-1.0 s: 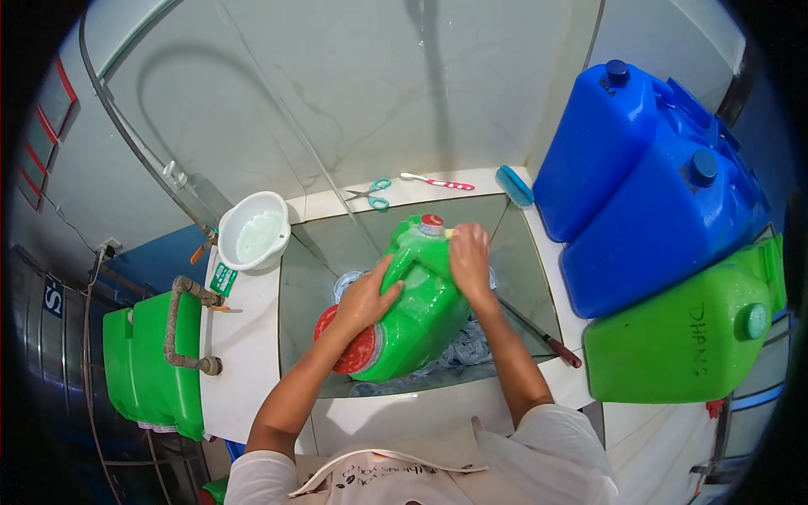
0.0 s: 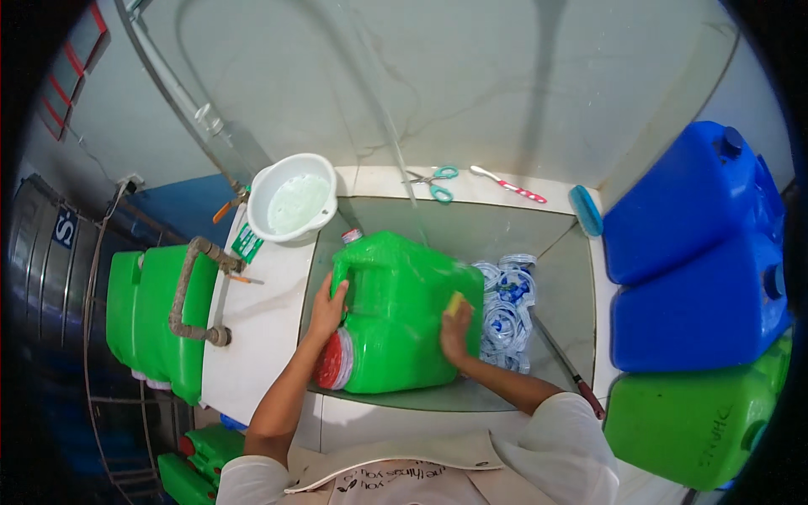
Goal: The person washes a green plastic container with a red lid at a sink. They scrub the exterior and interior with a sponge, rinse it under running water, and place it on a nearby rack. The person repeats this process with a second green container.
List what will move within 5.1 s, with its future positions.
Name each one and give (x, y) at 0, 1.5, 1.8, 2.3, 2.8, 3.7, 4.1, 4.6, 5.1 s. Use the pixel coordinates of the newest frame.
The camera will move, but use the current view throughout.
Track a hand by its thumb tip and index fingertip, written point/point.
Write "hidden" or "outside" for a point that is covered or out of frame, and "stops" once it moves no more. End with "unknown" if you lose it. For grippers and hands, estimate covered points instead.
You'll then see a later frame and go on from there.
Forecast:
green plastic container with red lid: (398, 313) (402, 315) (420, 310) (433, 322) (425, 317) (420, 308) (421, 308) (454, 285) (449, 281)
yellow and green sponge: (456, 304) (482, 313) (436, 295) (466, 258) (433, 264) (286, 205) stops
left hand: (347, 282)/(342, 270) (340, 280)/(332, 267) (386, 261)/(379, 241) (435, 303)/(412, 284) (409, 302)/(389, 294) (395, 290)/(389, 290) (398, 279)/(396, 276) (448, 234)/(446, 218) (439, 231)/(434, 215)
right hand: (446, 311)/(460, 297) (477, 301)/(479, 306) (434, 311)/(432, 284) (465, 284)/(460, 255) (440, 262)/(425, 252) (423, 179)/(418, 187) (421, 179)/(417, 188) (418, 175)/(411, 182) (415, 173)/(411, 184)

